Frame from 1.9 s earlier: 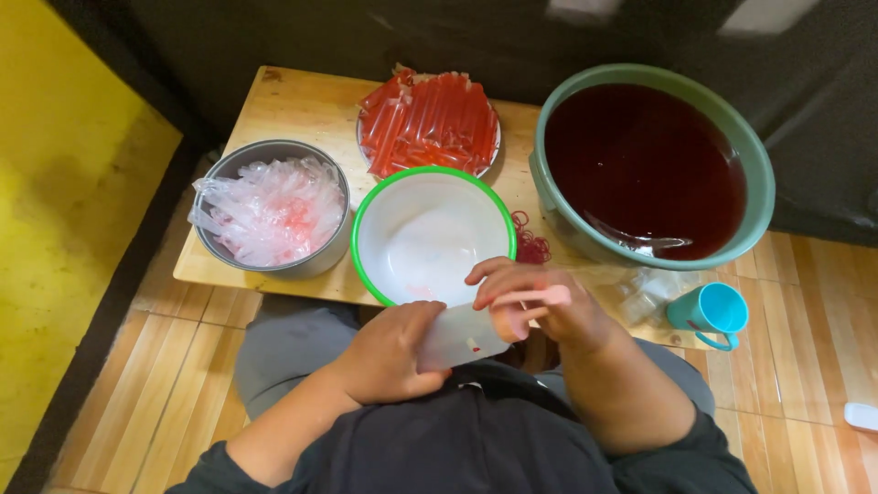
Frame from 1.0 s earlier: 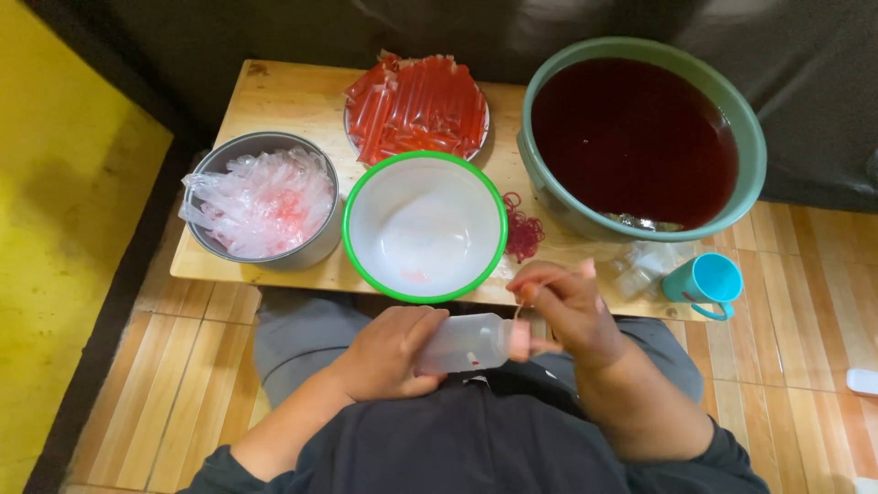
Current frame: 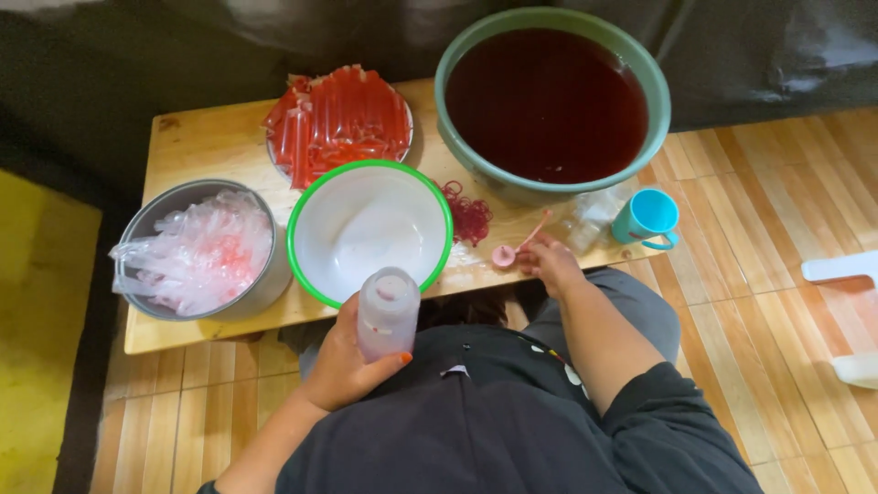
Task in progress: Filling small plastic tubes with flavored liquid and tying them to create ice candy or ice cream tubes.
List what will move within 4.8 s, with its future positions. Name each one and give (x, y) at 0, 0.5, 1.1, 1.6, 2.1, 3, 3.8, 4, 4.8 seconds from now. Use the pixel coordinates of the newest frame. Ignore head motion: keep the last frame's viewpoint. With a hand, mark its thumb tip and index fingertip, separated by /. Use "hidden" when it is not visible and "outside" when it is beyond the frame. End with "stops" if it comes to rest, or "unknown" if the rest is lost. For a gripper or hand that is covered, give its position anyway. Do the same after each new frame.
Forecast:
translucent squeeze bottle: (387, 318) (410, 250) (496, 98) (509, 92) (511, 86) (523, 93) stops
turquoise plastic mug: (646, 217) (646, 217) (674, 208) (610, 105) (566, 141) (594, 30) (600, 16) (600, 10) (606, 54)
left hand: (408, 358)/(368, 285) (431, 284)/(401, 222) (519, 129)/(477, 81) (529, 121)/(488, 82) (530, 121)/(497, 82) stops
right hand: (528, 243)/(534, 234) (668, 236)/(675, 220) (676, 236)/(675, 231) (605, 137)/(618, 133) (570, 155)/(575, 154) (617, 56)/(628, 61) (611, 47)/(628, 41) (606, 46)/(624, 41) (604, 91)/(612, 97)

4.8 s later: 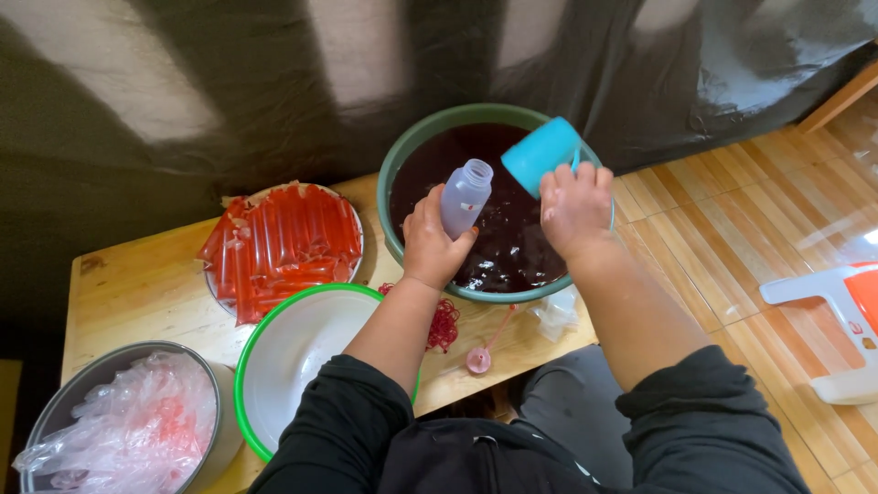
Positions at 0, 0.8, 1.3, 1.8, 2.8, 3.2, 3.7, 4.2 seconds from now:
turquoise plastic mug: (542, 155) (525, 164) (525, 132) (528, 133) (533, 124) (529, 207) (529, 145) (527, 134)
right hand: (546, 189)/(555, 194) (551, 182)/(552, 192) (553, 153)/(564, 155) (546, 160)/(561, 152) (537, 165)/(553, 169) (535, 225)/(541, 221) (550, 168)/(563, 164) (538, 162)/(556, 152)

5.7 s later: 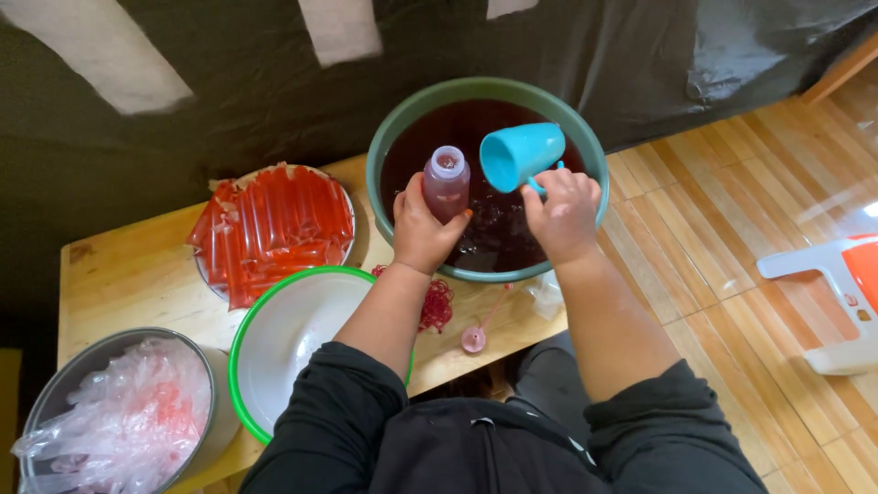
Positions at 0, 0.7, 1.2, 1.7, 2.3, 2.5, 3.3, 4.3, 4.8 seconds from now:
translucent squeeze bottle: (446, 185) (441, 188) (439, 192) (424, 215) (365, 330) (331, 379) (295, 434) (278, 427) (269, 422)
pink nozzle cap with strap: (473, 339) (473, 339) (473, 339) (473, 339) (468, 340) (467, 337) (297, 416) (265, 415) (220, 426)
turquoise plastic mug: (521, 155) (621, 193) (604, 275) stops
left hand: (471, 217)/(424, 176) (465, 219)/(417, 177) (463, 217)/(412, 174) (450, 238)/(396, 191) (403, 341)/(348, 287) (379, 376)/(328, 330) (344, 423)/(318, 372) (336, 415)/(306, 364) (326, 405)/(286, 353)
right hand: (526, 193)/(538, 187) (620, 231)/(617, 229) (610, 297)/(605, 301) (620, 292)/(627, 285) (461, 345)/(469, 318) (466, 340)/(471, 322) (339, 390)/(314, 367) (300, 370)/(341, 344) (299, 377)/(298, 334)

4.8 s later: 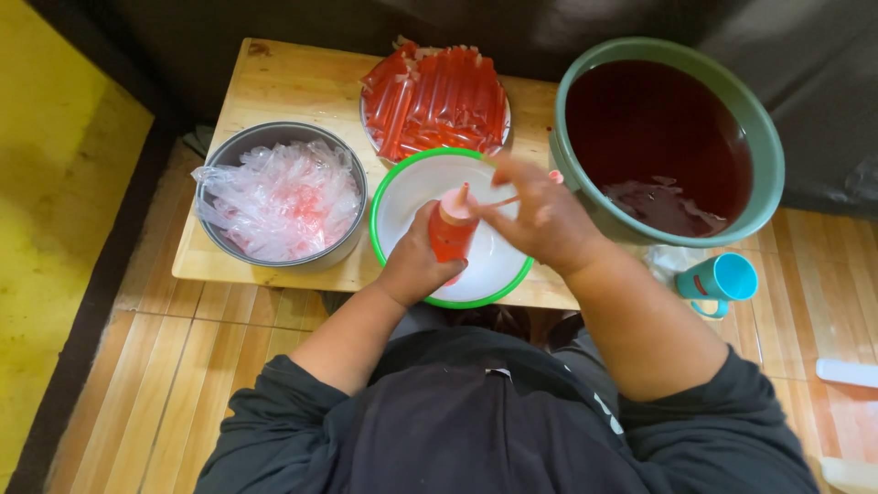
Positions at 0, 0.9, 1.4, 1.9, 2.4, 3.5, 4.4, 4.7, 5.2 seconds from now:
translucent squeeze bottle: (450, 239) (453, 216) (456, 236) stops
pink nozzle cap with strap: (458, 206) (474, 189) (467, 217) (475, 214) stops
small clear plastic tube bag: hidden hidden hidden hidden hidden hidden (328, 250) (354, 287) (368, 308)
left hand: (464, 261)/(443, 204) (475, 231)/(449, 188) (464, 254)/(429, 238) (446, 307)/(440, 296) (458, 296)/(461, 277) (325, 161)/(326, 171) (328, 241)/(323, 217) (373, 309)/(368, 301) (387, 357)/(384, 350)
right hand: (473, 219)/(491, 182) (457, 180)/(474, 139) (565, 285)/(558, 279) (599, 283)/(600, 287) (543, 306)/(543, 295) (545, 321)/(541, 298) (524, 347)/(512, 332) (445, 319)/(436, 308) (354, 264)/(350, 268)

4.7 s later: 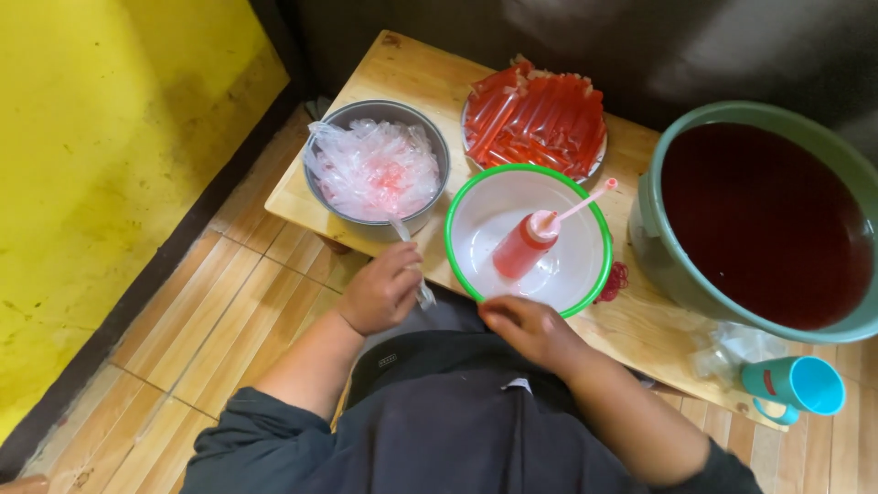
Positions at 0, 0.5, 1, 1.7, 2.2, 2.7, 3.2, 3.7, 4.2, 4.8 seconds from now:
translucent squeeze bottle: (524, 247) (524, 247) (524, 247) (524, 247) (524, 247) (524, 247) (521, 246) (546, 252) (600, 253) (652, 169)
pink nozzle cap with strap: (545, 225) (545, 225) (545, 225) (545, 225) (545, 225) (545, 225) (537, 222) (540, 235) (518, 264) (537, 225)
small clear plastic tube bag: (412, 261) (417, 284) (421, 287) (513, 316) (518, 312) (517, 314) (488, 289) (467, 261) (480, 273) (509, 262)
left hand: (421, 285)/(419, 277) (420, 332)/(420, 325) (415, 289)/(412, 261) (505, 322)/(503, 313) (510, 325)/(502, 321) (504, 326)/(495, 324) (478, 294)/(468, 296) (449, 271)/(441, 274) (461, 274)/(449, 277) (523, 237)/(527, 246)
right hand: (484, 318)/(478, 306) (417, 242)/(412, 245) (422, 281)/(424, 277) (522, 320)/(527, 317) (538, 335)/(566, 309) (522, 332)/(536, 324) (515, 264)/(547, 224) (516, 267)/(543, 218) (580, 276)/(570, 230) (625, 185)/(586, 175)

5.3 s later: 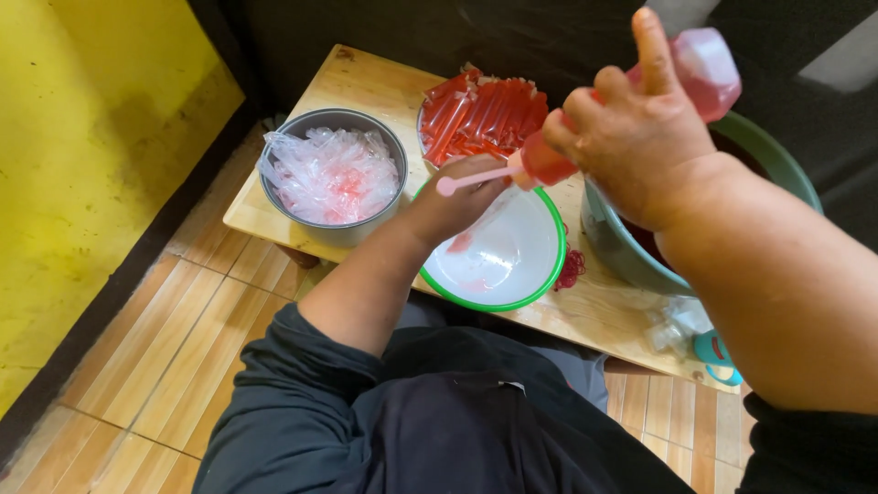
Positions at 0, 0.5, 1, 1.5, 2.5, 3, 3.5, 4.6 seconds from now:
translucent squeeze bottle: (624, 110) (599, 144) (579, 165) (570, 176) (532, 216) (514, 237) (528, 229) (528, 229)
pink nozzle cap with strap: (520, 170) (511, 190) (497, 205) (493, 212) (539, 178) (531, 210) (538, 209) (538, 209)
small clear plastic tube bag: (468, 231) (468, 245) (460, 260) (458, 259) (440, 237) (462, 242) (482, 269) (478, 274)
left hand: (510, 176)/(518, 181) (501, 198)/(509, 203) (487, 209)/(501, 212) (486, 216)/(497, 223) (453, 204)/(459, 201) (467, 214)/(474, 211) (470, 236)/(479, 216) (476, 261)/(482, 260)
right hand: (605, 128)/(575, 123) (583, 157)/(553, 146) (562, 181)/(536, 170) (552, 190)/(530, 176) (513, 234)/(544, 205) (525, 256)/(543, 242) (485, 246)/(481, 244) (587, 290)/(587, 286)

